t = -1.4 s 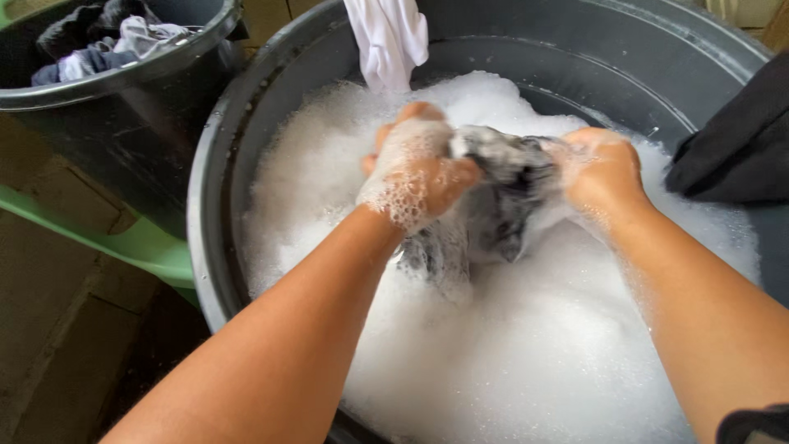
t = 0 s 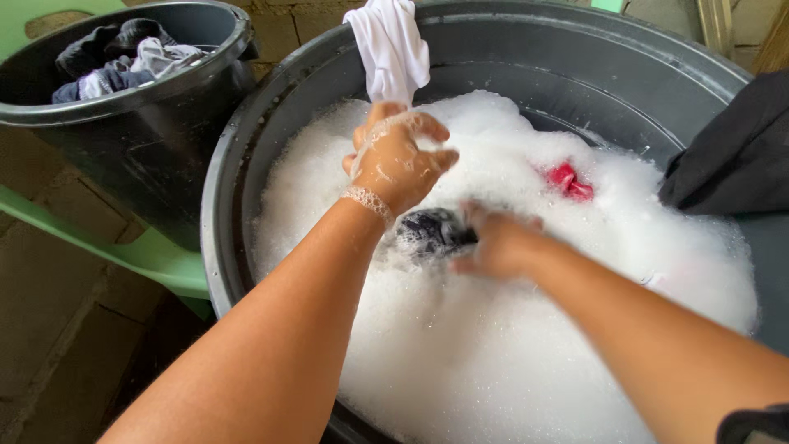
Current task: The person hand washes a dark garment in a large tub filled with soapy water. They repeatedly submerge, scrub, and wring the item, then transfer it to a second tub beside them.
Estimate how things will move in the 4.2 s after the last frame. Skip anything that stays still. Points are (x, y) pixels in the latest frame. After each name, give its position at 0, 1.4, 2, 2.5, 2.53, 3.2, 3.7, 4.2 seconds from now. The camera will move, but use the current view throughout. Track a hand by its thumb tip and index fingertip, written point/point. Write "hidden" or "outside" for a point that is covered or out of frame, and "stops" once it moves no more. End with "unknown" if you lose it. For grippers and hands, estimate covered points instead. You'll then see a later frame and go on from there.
dark garment with white print: (435, 232) (469, 223) (503, 183) (542, 158) (541, 160) (532, 181) (510, 196) (525, 222)
left hand: (454, 166)/(443, 146) (459, 248)/(440, 229) (495, 226)/(461, 172) (532, 188)/(511, 164) (532, 193)/(512, 169) (515, 110)/(511, 122) (508, 112)/(509, 136) (554, 192)/(537, 158)
right hand: (457, 259)/(470, 200) (500, 206)/(507, 190) (556, 140)/(532, 128) (625, 61)/(618, 48) (624, 62)/(617, 49) (574, 70)/(563, 90) (536, 126)/(520, 142) (535, 124)/(509, 149)

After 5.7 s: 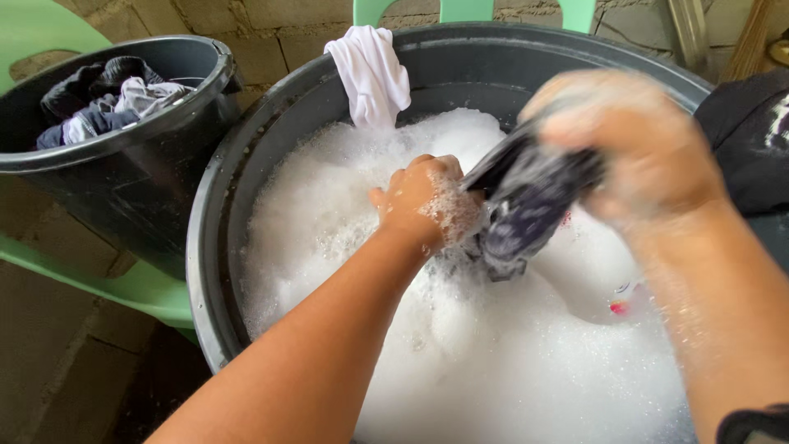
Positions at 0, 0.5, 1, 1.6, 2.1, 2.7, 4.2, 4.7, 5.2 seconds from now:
dark garment with white print: (518, 197) (510, 184) (499, 254) (541, 196) (500, 252) (464, 233) (489, 204) (481, 218) (474, 208)
left hand: (469, 207)/(460, 195) (453, 206)/(439, 180) (487, 211)/(478, 198) (434, 178)/(424, 172) (489, 177)/(468, 184) (389, 156)/(358, 161) (453, 255)/(438, 184) (480, 166)/(450, 122) (434, 244)/(406, 172)
right hand: (571, 133)/(553, 127) (621, 76)/(600, 86) (500, 196)/(512, 166) (718, 37)/(659, 41) (503, 161)/(527, 168) (480, 237)/(490, 226) (504, 134)/(491, 136) (492, 204)/(486, 205) (502, 150)/(486, 132)

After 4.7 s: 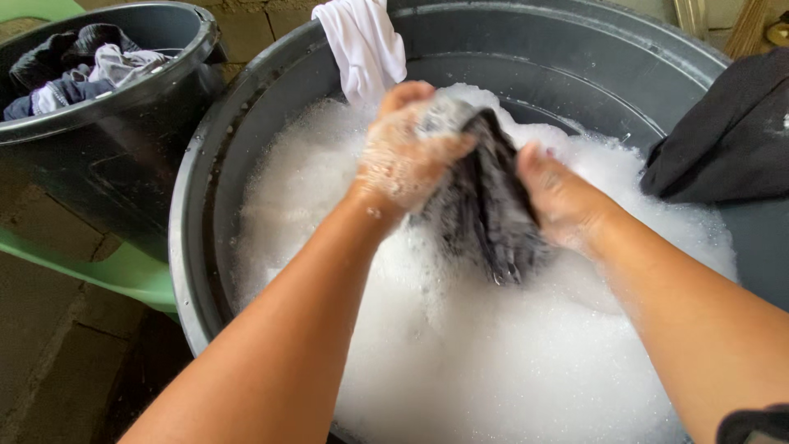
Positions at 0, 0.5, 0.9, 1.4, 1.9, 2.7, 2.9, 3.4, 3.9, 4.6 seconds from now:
dark garment with white print: (481, 197) (475, 185) (476, 231) (446, 207) (474, 178) (465, 188) (434, 192) (474, 239) (397, 220) (471, 178)
left hand: (481, 141)/(449, 95) (432, 225)/(403, 150) (472, 186)/(459, 154) (425, 108)/(415, 113) (455, 242)/(430, 177) (470, 102)/(444, 97) (450, 119)/(423, 92) (498, 186)/(482, 166) (381, 135)/(324, 134) (401, 126)/(372, 110)
right hand: (492, 183)/(486, 185) (505, 122)/(489, 104) (503, 156)/(521, 157) (467, 197)/(482, 182) (497, 90)/(491, 89) (466, 216)/(473, 203) (493, 169)/(491, 161) (520, 108)/(514, 121) (475, 203)/(468, 203) (602, 88)/(595, 113)

